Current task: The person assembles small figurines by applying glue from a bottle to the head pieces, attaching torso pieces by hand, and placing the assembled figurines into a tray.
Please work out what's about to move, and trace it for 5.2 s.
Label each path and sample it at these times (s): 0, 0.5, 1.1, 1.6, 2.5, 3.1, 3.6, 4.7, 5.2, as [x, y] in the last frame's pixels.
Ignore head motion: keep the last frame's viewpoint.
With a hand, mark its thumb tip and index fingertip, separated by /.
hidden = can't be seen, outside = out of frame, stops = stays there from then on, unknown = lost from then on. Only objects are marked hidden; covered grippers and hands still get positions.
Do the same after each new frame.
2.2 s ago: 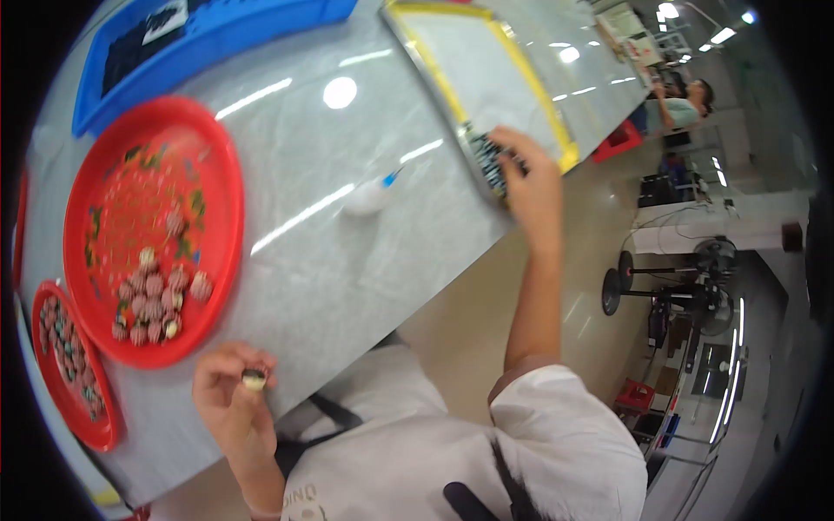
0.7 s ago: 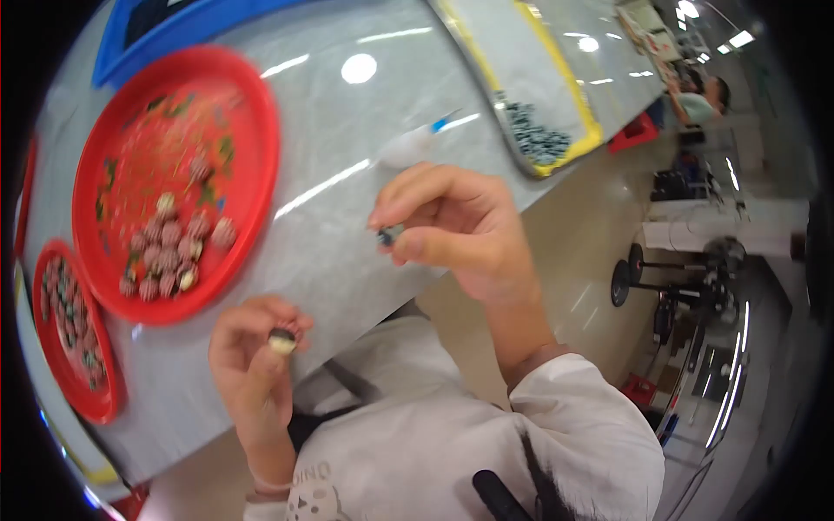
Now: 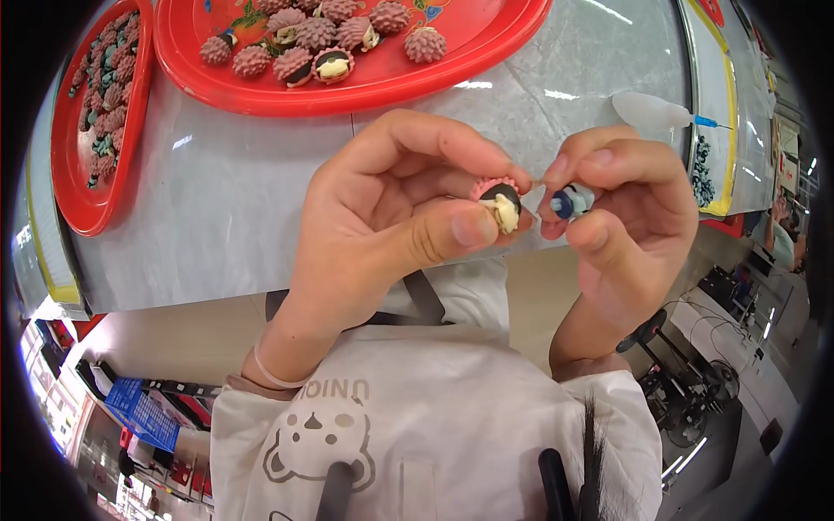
pink-haired figurine head: [498, 204] [502, 207] [497, 207] [498, 207] [524, 245] [286, 235] hidden hidden hidden
blue-grey figurine torso: [572, 202] [544, 208] [532, 206] [532, 208] [538, 270] [309, 247] hidden hidden hidden
glue bottle with blue needle tip: [649, 111] [649, 111] [649, 111] [649, 111] [649, 111] [649, 111] [649, 111] [681, 172] [697, 191]
left hand: [500, 219]/[475, 146] [504, 223]/[477, 159] [501, 228]/[473, 163] [502, 240]/[478, 173] [509, 251]/[478, 120] [258, 211]/[263, 147] [251, 19]/outside [513, 231]/[489, 176] [485, 234]/[477, 148]
right hand: [584, 237]/[591, 161] [528, 259]/[574, 203] [518, 259]/[555, 205] [510, 246]/[553, 206] [532, 360]/[507, 219] [532, 334]/[560, 215] [570, 227]/[584, 206] [693, 195]/[667, 126] [710, 234]/[698, 141]

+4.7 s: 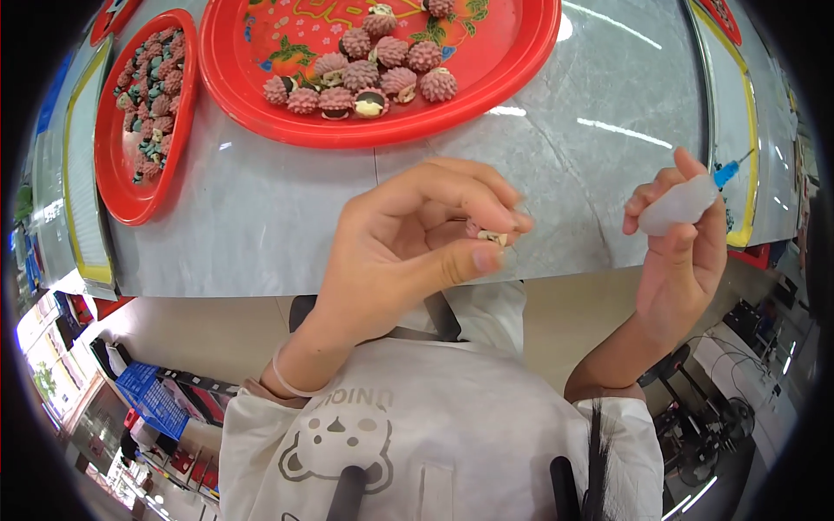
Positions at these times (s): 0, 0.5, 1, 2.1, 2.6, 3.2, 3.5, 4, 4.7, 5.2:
glue bottle with blue needle tip: [679, 204] [689, 224] [652, 228] [681, 269] [647, 159] [654, 166] stops
pink-haired figurine head: [489, 234] [479, 231] [479, 223] [484, 233] [464, 233] [474, 231] [480, 234] [483, 239] [485, 232] [490, 228]
blue-grey figurine torso: hidden hidden hidden hidden hidden hidden [740, 202] [665, 260] [568, 238] [531, 226]
left hand: [507, 260]/[489, 210] [472, 261]/[477, 184] [478, 243]/[481, 169] [482, 256]/[478, 191] [455, 256]/[451, 197] [468, 251]/[463, 199] [470, 250]/[470, 198] [472, 259]/[477, 194] [482, 246]/[481, 179] [489, 252]/[477, 181]
right hand: [692, 228]/[673, 157] [704, 267]/[700, 171] [703, 273]/[671, 157] [686, 349]/[702, 245] [624, 175]/[670, 148] [719, 191]/[723, 175] [742, 206]/[742, 190] [698, 271]/[675, 225] [575, 264]/[588, 204] [531, 263]/[555, 206]

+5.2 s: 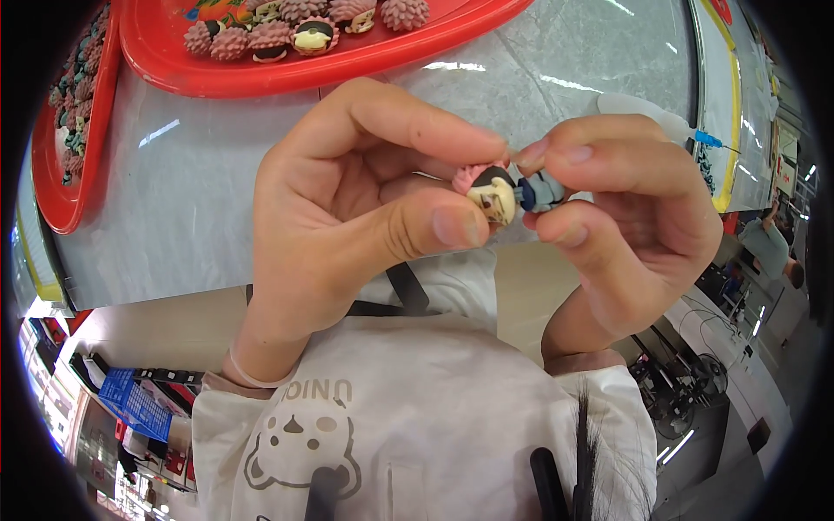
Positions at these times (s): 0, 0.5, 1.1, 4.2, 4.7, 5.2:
blue-grey figurine torso: [541, 191] [528, 207] [518, 204] hidden hidden hidden
left hand: [496, 230]/[463, 131] [486, 246]/[461, 152] [478, 209]/[479, 146] unknown
right hand: [540, 240]/[572, 167] [515, 277]/[555, 208] [503, 228]/[534, 203] [445, 185]/[438, 176] [432, 178]/[423, 168] [428, 180]/[419, 165]

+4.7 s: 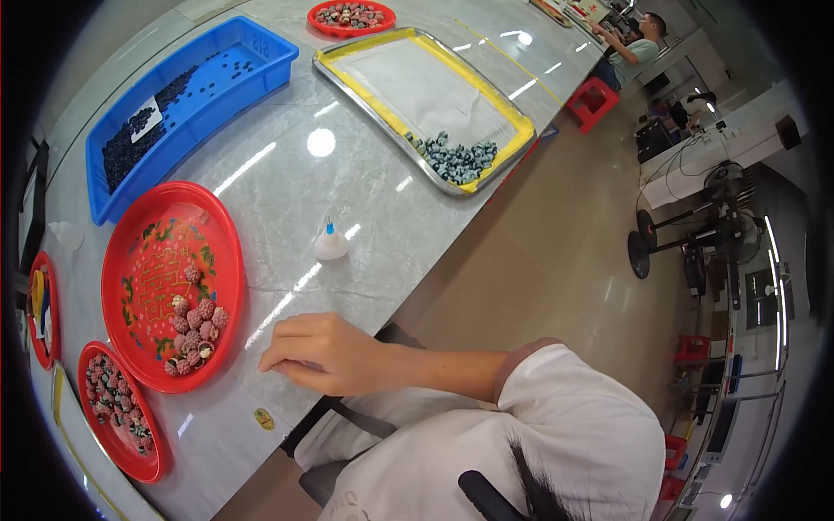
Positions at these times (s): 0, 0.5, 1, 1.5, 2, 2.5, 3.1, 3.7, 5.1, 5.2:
right hand: [287, 364]/[276, 365] [286, 367]/[276, 364] [287, 373]/[279, 370] [292, 364]/[277, 366] [305, 362]/[286, 366] [301, 366]/[284, 366] [301, 367]/[282, 368] [298, 370]/[280, 368] [298, 363]/[276, 362] [296, 361]/[274, 360]

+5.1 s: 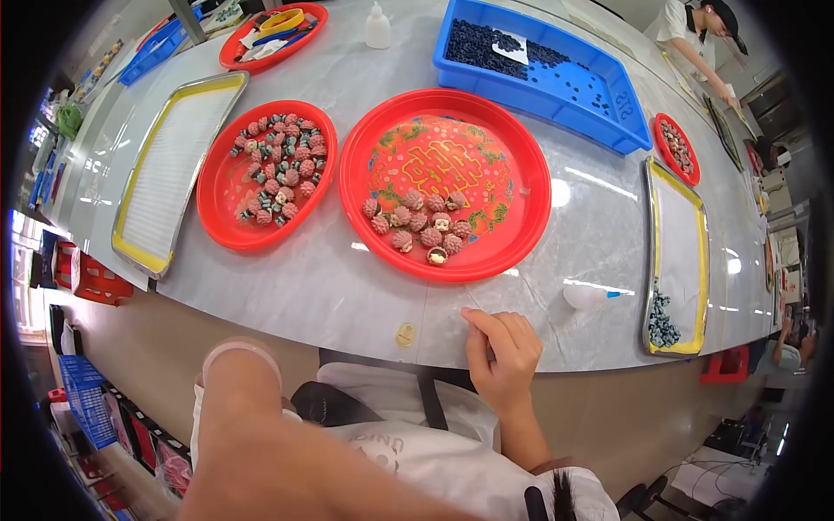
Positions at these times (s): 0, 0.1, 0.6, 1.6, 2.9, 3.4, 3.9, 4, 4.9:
left hand: [470, 444]/[527, 439] [475, 459]/[531, 456] [512, 469]/[573, 467] outside unknown
right hand: [480, 329]/[475, 313] [478, 326]/[473, 310] [488, 328]/[483, 320] [481, 328]/[476, 318] [477, 332]/[475, 318] [484, 325]/[479, 316] [485, 320]/[477, 310] [486, 323]/[478, 313] outside

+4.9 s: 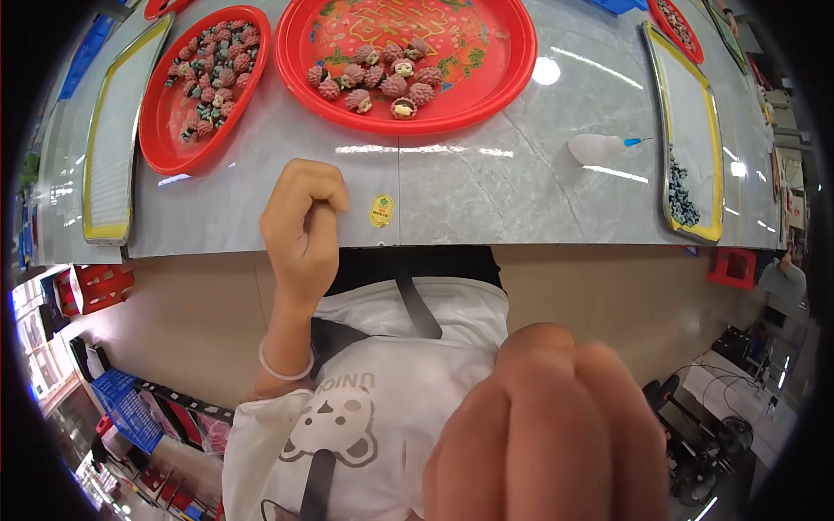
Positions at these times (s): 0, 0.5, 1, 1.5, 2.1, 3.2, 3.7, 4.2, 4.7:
glue bottle with blue needle tip: [594, 148] [594, 148] [594, 148] [594, 148] [594, 148] [631, 167] [624, 166] [631, 191] [670, 191]
pink-haired figurine head: hidden hidden hidden hidden [530, 192] [519, 170] stops
left hand: [323, 203]/[335, 203] [328, 197]/[344, 193] [290, 172]/[304, 154] [404, 66]/[433, 54] [522, 198]/[535, 171] [520, 172]/[520, 153] [537, 174]/[530, 151] stops
right hand: [511, 475]/[467, 484] [551, 471]/outside [732, 340]/[718, 467] [587, 288]/[581, 297] [588, 171]/[609, 134] [685, 223]/[649, 156] [670, 204]/[640, 149] [661, 251]/[651, 178] [705, 232]/[686, 177]

